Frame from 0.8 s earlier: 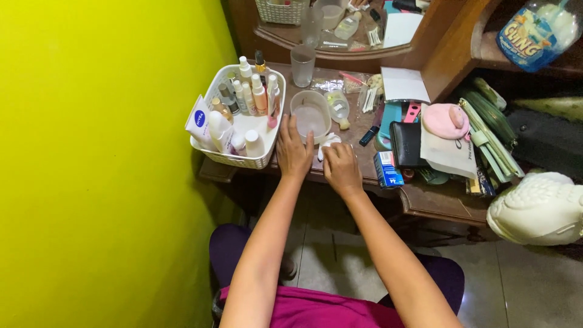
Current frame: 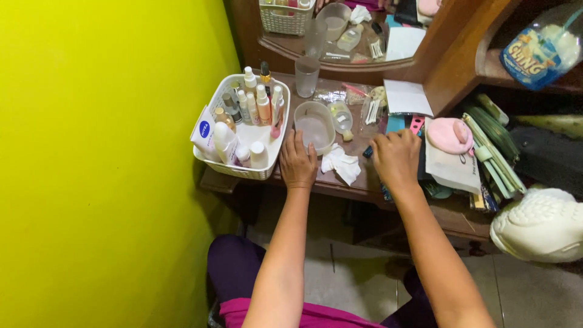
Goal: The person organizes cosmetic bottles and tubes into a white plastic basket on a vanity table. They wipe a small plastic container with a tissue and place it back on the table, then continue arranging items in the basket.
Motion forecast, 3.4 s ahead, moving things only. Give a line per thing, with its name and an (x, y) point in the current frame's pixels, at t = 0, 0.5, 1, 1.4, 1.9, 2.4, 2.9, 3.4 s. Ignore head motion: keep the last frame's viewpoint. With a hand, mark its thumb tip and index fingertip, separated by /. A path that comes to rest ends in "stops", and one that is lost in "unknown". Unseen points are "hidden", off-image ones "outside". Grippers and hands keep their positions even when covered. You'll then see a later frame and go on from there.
clear plastic cup: (307, 77) (307, 77) (303, 75) (304, 101) stops
left hand: (311, 144)/(300, 131) (308, 144)/(302, 133) (310, 143)/(305, 146) (312, 144)/(304, 138) stops
right hand: (374, 143)/(376, 143) (318, 102)/(316, 82) (313, 80)/(312, 75) (312, 103)/(313, 103) (337, 120)/(334, 106) (384, 146)/(391, 129) (384, 141)/(383, 132) (392, 142)/(393, 139)

